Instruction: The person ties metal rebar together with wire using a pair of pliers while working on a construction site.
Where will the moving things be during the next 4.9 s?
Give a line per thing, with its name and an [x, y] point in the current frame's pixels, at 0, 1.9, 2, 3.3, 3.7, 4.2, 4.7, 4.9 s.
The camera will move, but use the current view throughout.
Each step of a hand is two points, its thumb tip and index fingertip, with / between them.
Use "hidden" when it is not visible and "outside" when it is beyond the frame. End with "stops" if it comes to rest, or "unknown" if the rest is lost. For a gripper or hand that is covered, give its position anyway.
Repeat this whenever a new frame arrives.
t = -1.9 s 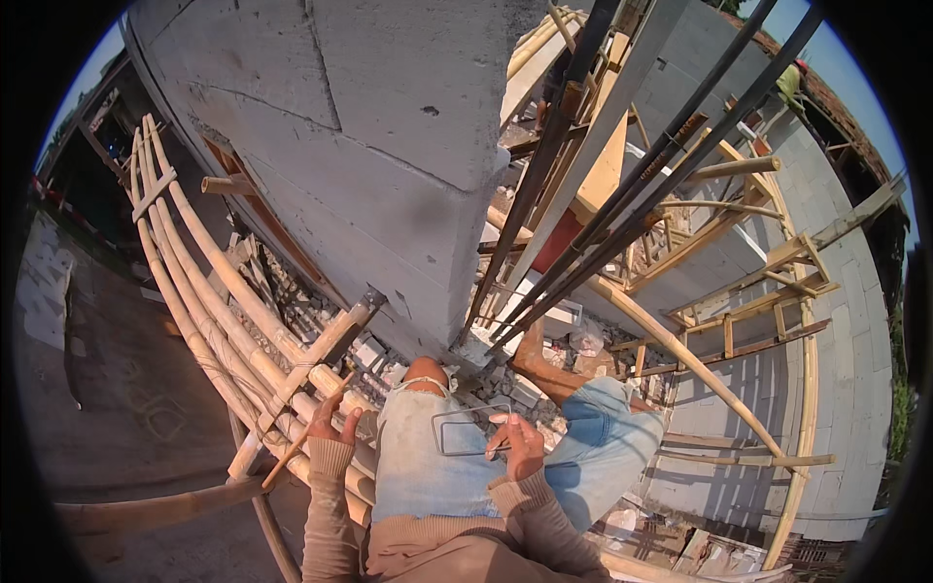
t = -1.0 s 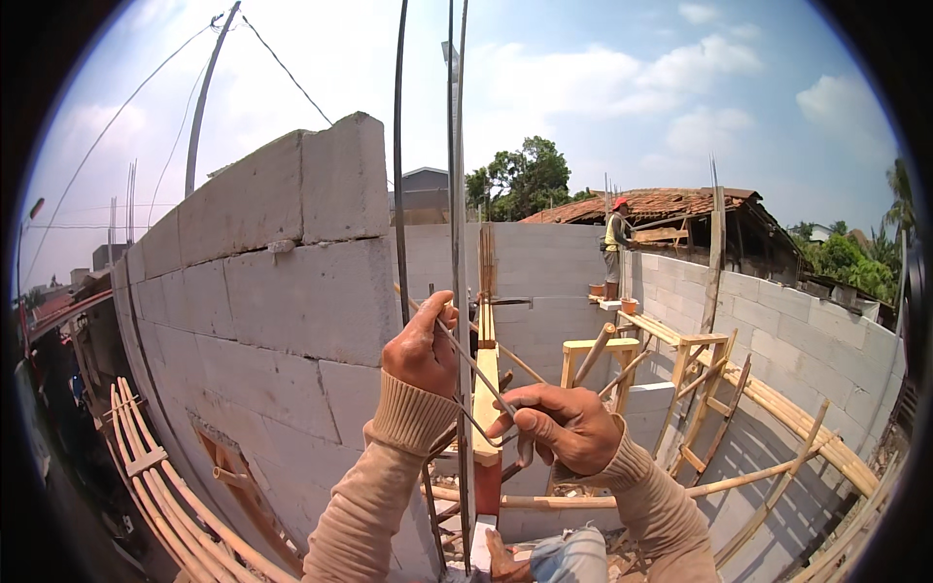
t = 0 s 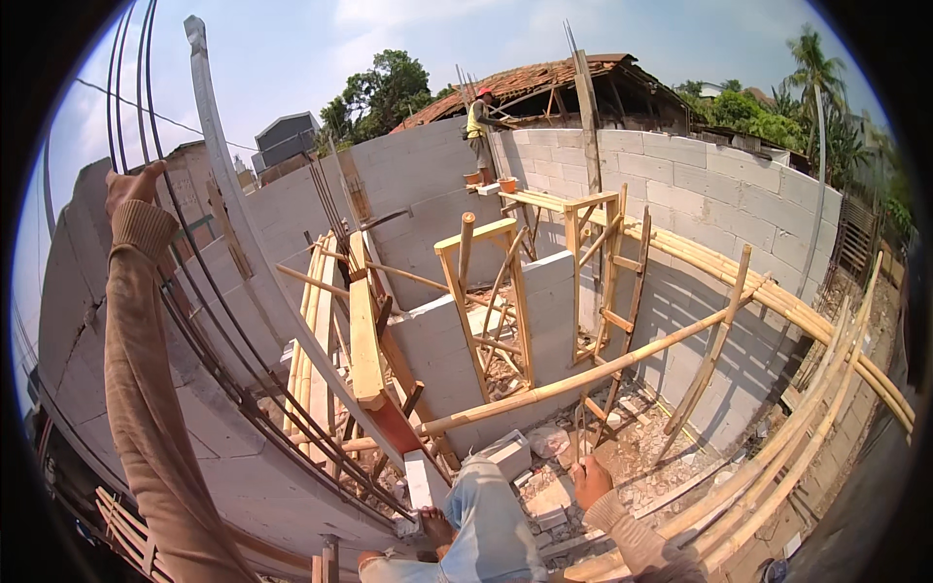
rectangular steel rebar stirrup: [580, 434] hidden hidden hidden hidden [152, 131] [169, 257] [207, 328]
left hand: [159, 165]/[116, 178] [160, 145]/[159, 170] [159, 144]/[158, 170] [177, 142]/[190, 173] [175, 136]/[188, 170] [181, 131]/[184, 163] [188, 318]/[169, 315] [230, 370]/[214, 358]
right hand: [576, 465]/[582, 464] [573, 518]/[580, 519] [573, 518]/[580, 519] unknown

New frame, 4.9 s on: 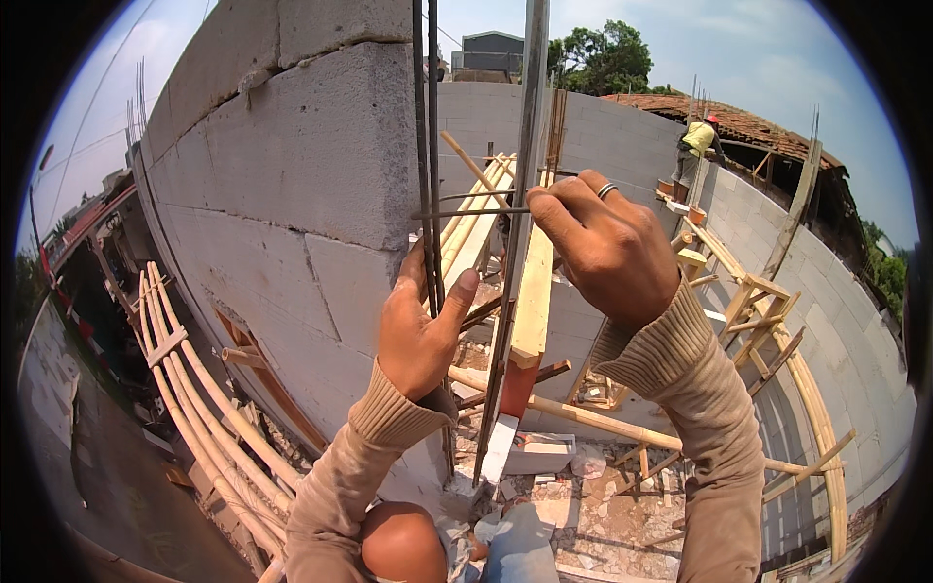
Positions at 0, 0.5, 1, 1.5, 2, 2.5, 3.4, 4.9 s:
rectangular steel rebar stirrup: [481, 203] [479, 321] [473, 331] [467, 358] [460, 370] [467, 396] [471, 407] [477, 400]
left hand: [467, 274]/[431, 236] [443, 354]/[433, 332] [431, 355]/[439, 350] [419, 360]/[430, 363] [415, 373]/[432, 377] [426, 396]/[437, 400] [421, 406]/[438, 409] [448, 401]/[458, 421]
right hand: [552, 224]/[546, 196] [534, 373]/[520, 349] [523, 379]/[515, 362] [508, 406]/[510, 390] [482, 424]/[502, 362] [483, 429]/[503, 384] [479, 438]/[505, 387] [491, 409]/[511, 368]

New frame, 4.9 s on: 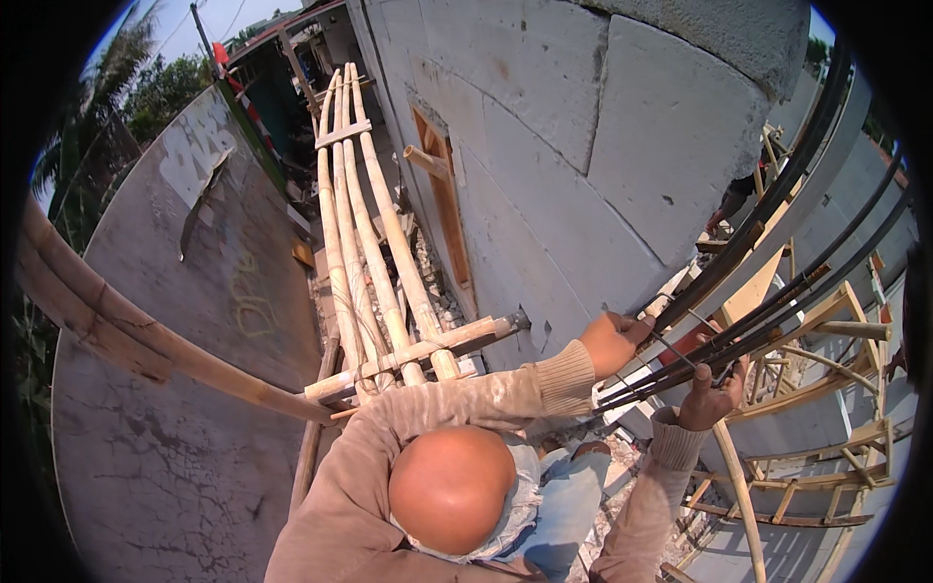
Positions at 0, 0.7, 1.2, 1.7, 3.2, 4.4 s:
rectangular steel rebar stirrup: [682, 341] [660, 349] [638, 363] [629, 378] [622, 379] [646, 344]
left hand: [652, 320]/[644, 348] [623, 326]/[626, 337] [608, 346]/[604, 351] [601, 369]/[588, 362] [595, 362]/[600, 371] [625, 354]/[606, 338]
right hand: [699, 365]/[731, 333] [686, 374]/[707, 334] [643, 379]/[680, 352] [622, 380]/[674, 360] [625, 384]/[658, 367] [656, 350]/[695, 342]

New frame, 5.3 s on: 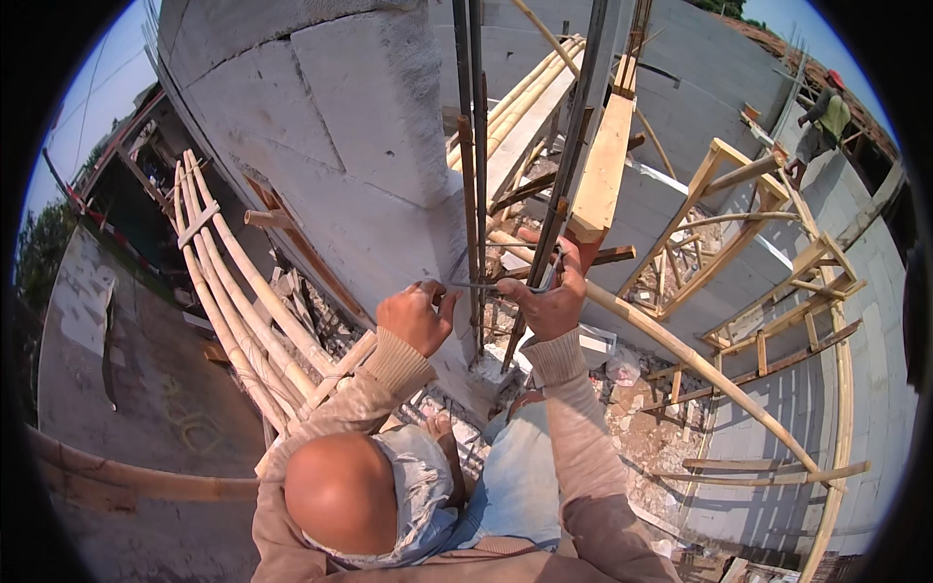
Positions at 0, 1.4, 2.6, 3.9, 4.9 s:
rectangular steel rebar stirrup: [491, 268] [486, 259] [525, 239] [517, 271] [545, 270]
left hand: [451, 295]/[441, 290] [453, 271]/[447, 263] [532, 236]/[529, 226] [510, 286]/[531, 248] [548, 305]/[547, 253]
right hand: [493, 284]/[541, 236] [502, 272]/[554, 231] [511, 258]/[543, 217] [538, 290]/[560, 246] [555, 301]/[584, 254]

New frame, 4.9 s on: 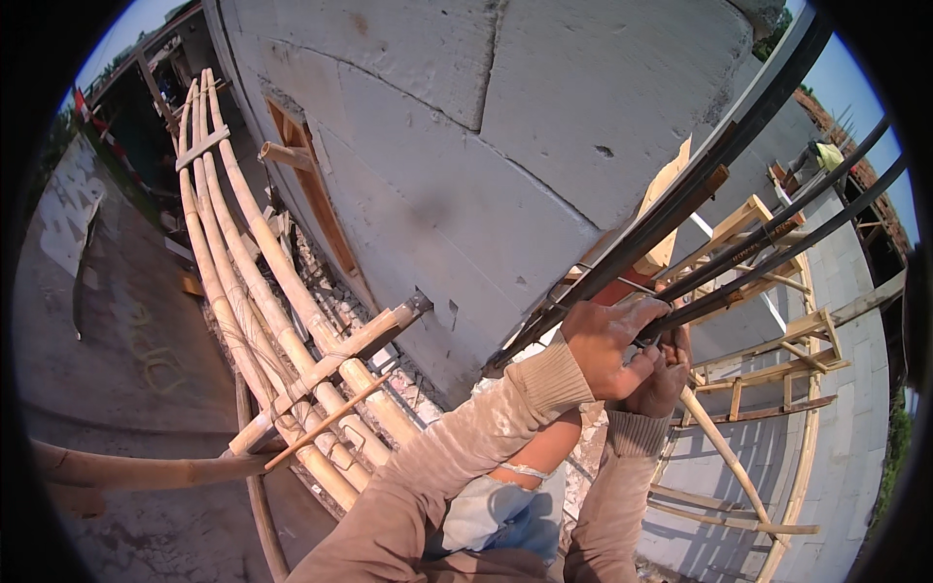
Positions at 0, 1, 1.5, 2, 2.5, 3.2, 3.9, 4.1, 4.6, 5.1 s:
rectangular steel rebar stirrup: [644, 313] [647, 331] [653, 326] [651, 325] [608, 328] [619, 284] [635, 289] [656, 275] [692, 251] [686, 265]
left hand: [647, 354]/[662, 302] [659, 362]/[662, 320] [662, 364]/[665, 332] [670, 365]/[655, 332] [636, 343]/[621, 332] [653, 351]/[636, 320] [673, 343]/[649, 290] [692, 339]/[676, 276] [710, 320]/[704, 268] [615, 292]/[625, 242]
right hand: [650, 348]/[668, 300] [648, 355]/[673, 313] [655, 350]/[679, 321] [637, 363]/[673, 315] [597, 398]/[606, 371] [634, 306]/[617, 304] [634, 323]/[656, 284] [653, 310]/[676, 274] [705, 295]/[719, 246] [731, 301]/[747, 256]

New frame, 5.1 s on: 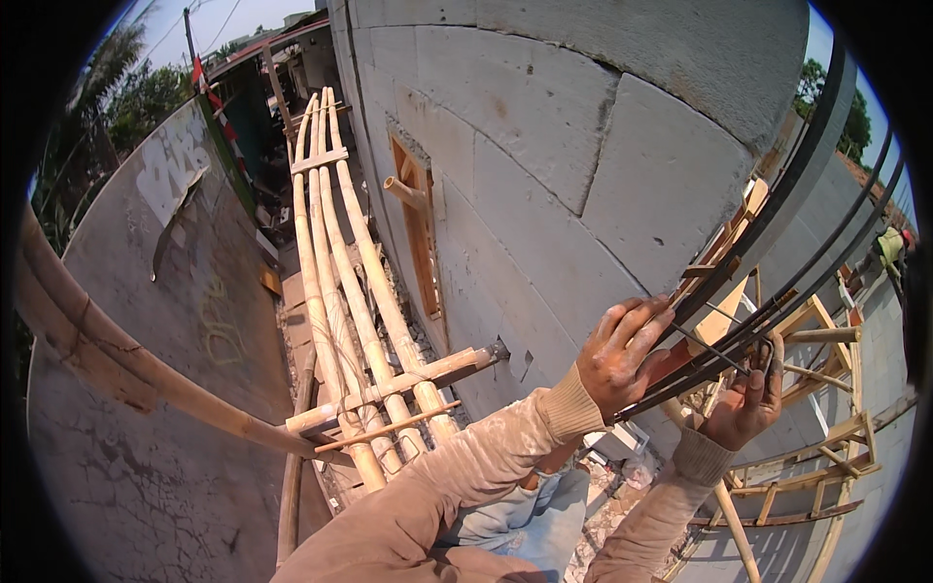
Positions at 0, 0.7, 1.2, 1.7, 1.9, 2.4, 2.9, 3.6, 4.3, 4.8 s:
rectangular steel rebar stirrup: [717, 335] [700, 315] [693, 321] [697, 318] [695, 320] [702, 323] [700, 321] [700, 324] [741, 336] [734, 330]
left hand: [661, 351]/[670, 310] [633, 325]/[642, 308] [625, 319]/[635, 307] [628, 313]/[634, 302] [630, 316]/[638, 306] [637, 318]/[644, 310] [622, 317]/[616, 286] unknown
right hand: [752, 367]/[772, 334] [722, 340]/[761, 305] [710, 334]/[746, 301] [712, 331]/[750, 307] [716, 333]/[751, 307] [733, 345]/[757, 315] [719, 336]/[754, 316] [709, 328]/[748, 312] [766, 375]/[739, 308] [753, 347]/[739, 308]

